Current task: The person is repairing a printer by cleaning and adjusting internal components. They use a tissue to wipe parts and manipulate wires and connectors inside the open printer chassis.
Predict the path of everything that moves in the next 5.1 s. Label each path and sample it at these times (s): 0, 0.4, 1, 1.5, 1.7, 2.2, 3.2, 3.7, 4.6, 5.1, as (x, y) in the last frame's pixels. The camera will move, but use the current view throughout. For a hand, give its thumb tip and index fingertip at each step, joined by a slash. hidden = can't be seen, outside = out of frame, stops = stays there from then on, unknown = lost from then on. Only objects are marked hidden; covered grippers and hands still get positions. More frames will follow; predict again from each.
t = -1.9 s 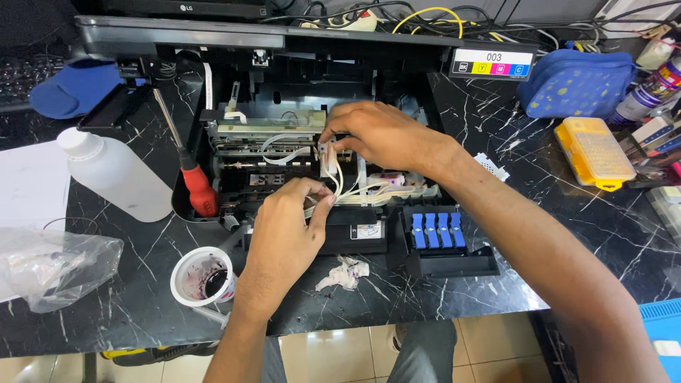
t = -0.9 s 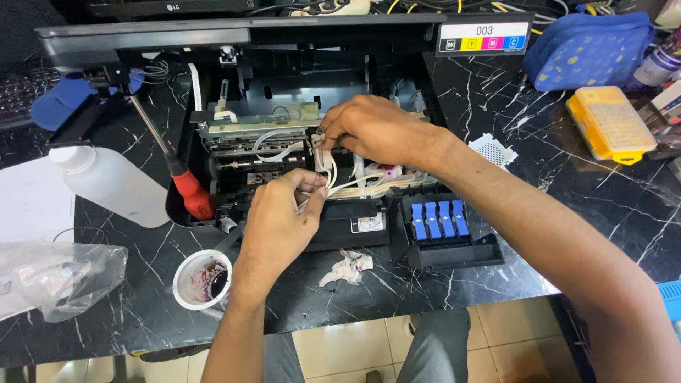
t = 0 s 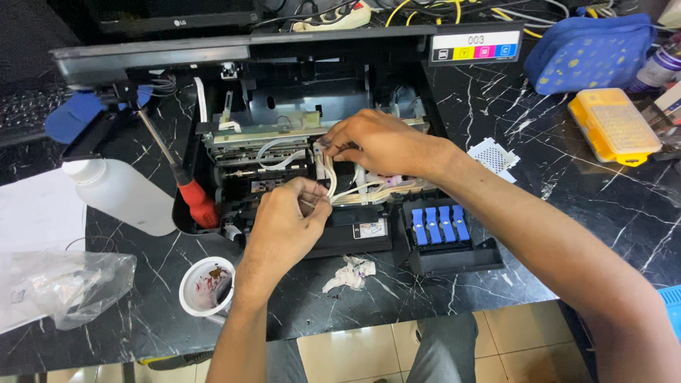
magenta ink damper: (390, 181) (390, 181) (393, 182) (386, 170) (366, 158) (348, 150) (335, 155) (335, 157) (336, 160) hidden
clear plastic strip: hidden hidden (199, 249) (214, 244) (209, 254) (234, 256) (239, 257) (233, 252) (229, 257) (213, 252)
left hand: (323, 201)/(326, 196) (324, 201)/(326, 193) (339, 206)/(338, 180) (334, 206)/(344, 186) (339, 202)/(336, 175) (326, 197)/(328, 174) (320, 199)/(325, 170) (322, 198)/(327, 171) (327, 199)/(323, 173) (331, 174)/(334, 160)
right hand: (340, 155)/(336, 159) (338, 150)/(340, 156) (393, 194)/(394, 167) (394, 175)/(390, 168) (377, 159)/(370, 147) (354, 146)/(340, 139) (338, 141)/(326, 137) (340, 160)/(343, 158) (370, 151)/(346, 151) (371, 161)/(350, 164)

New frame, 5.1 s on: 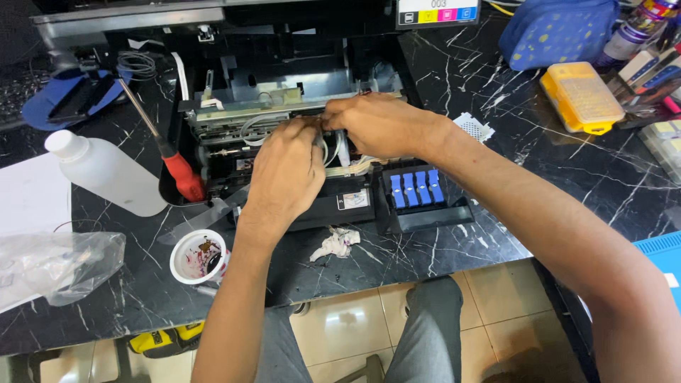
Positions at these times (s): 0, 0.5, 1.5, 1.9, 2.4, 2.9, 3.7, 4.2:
cyan ink damper: (342, 146) (343, 148) (361, 138) (355, 131) (335, 120) (324, 107) (328, 105) (333, 129)
bundle of white ink tubes: (328, 156) (331, 157) (323, 161) (324, 160) (309, 149) (318, 153) (323, 146) (322, 154)
clear plastic strip: (202, 220) (203, 218) (226, 232) (200, 211) (189, 186) (188, 185) (183, 178) (185, 165)
left hand: (314, 143)/(316, 131) (314, 144)/(320, 127) (299, 148)/(309, 117) (307, 148)/(319, 116) (333, 133)/(330, 120) (325, 121)/(314, 119) (319, 143)/(314, 146) (302, 164)/(318, 155)
right hand: (352, 130)/(332, 134) (348, 165)/(355, 140) (357, 150)/(371, 137) (357, 134)/(356, 124) (331, 118)/(328, 108) (350, 94)/(337, 81) (336, 100)/(349, 96) (325, 110)/(331, 108)

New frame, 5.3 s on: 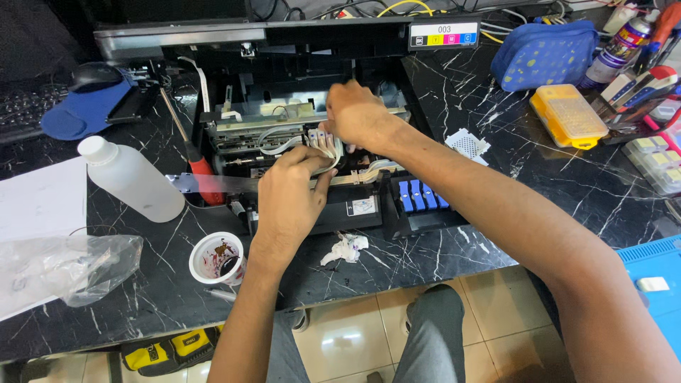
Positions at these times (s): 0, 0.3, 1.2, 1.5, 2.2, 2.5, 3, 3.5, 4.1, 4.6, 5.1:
clear plastic strip: (212, 184) (210, 186) (208, 191) (214, 183) (221, 176) (223, 175) (217, 173) (217, 180) (212, 186) stops
left hand: (330, 174)/(331, 167) (326, 176)/(326, 169) (316, 181)/(322, 175) (314, 172)/(322, 167) (320, 157)/(322, 147) (321, 159)/(323, 147) (308, 173)/(328, 154) (306, 176)/(327, 154) (305, 181)/(326, 151) (313, 169)/(332, 160) (314, 171)/(333, 162)
right hand: (326, 128)/(334, 123) (335, 131)/(338, 121) (341, 160)/(334, 156) (345, 159)/(337, 152) (342, 144)/(337, 145) (345, 143)/(336, 144) (361, 145)/(340, 147) (365, 142)/(342, 147) (362, 136)/(338, 145) (356, 142)/(342, 148) (356, 135)/(344, 147)

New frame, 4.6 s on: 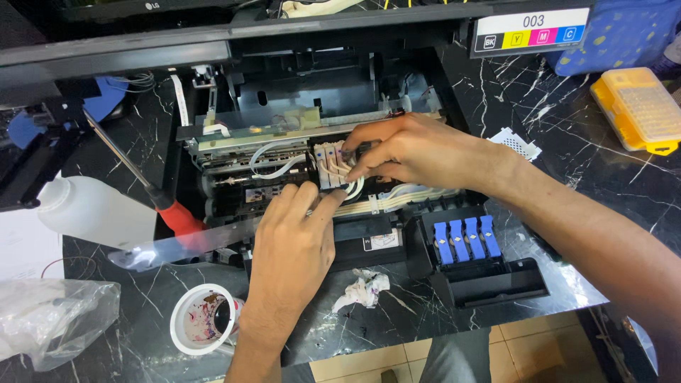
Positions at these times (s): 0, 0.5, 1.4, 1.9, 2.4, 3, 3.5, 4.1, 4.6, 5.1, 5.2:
clear plastic strip: (185, 245) (182, 243) (183, 243) (184, 233) (190, 217) (193, 211) (190, 211) (189, 213) (188, 206) (187, 209) (184, 198)
left hand: (319, 211)/(344, 199) (321, 213)/(345, 201) (322, 213)/(345, 188) (319, 210)/(344, 190) (312, 214)/(339, 192) (332, 201)/(333, 187) (328, 198)/(339, 190) (302, 209)/(337, 196) (327, 200)/(337, 196) (328, 200)/(341, 203) (329, 199)/(342, 201)
right hand: (376, 173)/(357, 183) (376, 162)/(360, 179) (379, 173)/(355, 182) (367, 176)/(354, 183) (373, 177)/(355, 181) (354, 171)/(344, 173) (349, 185)/(347, 177) (353, 181)/(346, 177) (357, 180)/(343, 180) (355, 186)/(352, 180) (356, 182)/(354, 179)

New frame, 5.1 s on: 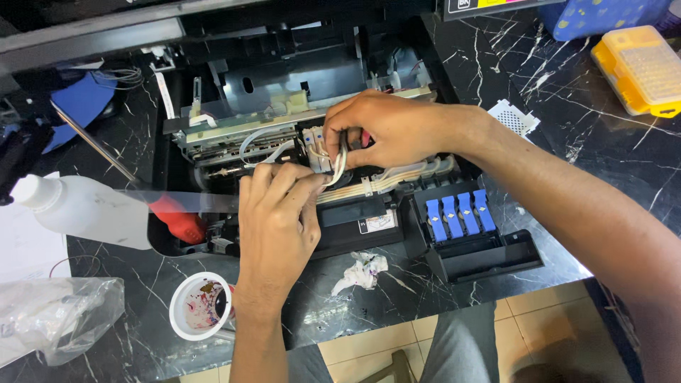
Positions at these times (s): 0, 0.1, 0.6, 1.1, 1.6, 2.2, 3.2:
clear plastic strip: (170, 201) (166, 191) (173, 230) (173, 219) (170, 220) (171, 201) (184, 216)
right hand: (341, 168)/(338, 163) (342, 163)/(339, 161) (362, 161)/(356, 166) (375, 156)/(354, 168) (376, 157)/(351, 168) (374, 161)/(350, 168) (362, 145)/(360, 157)

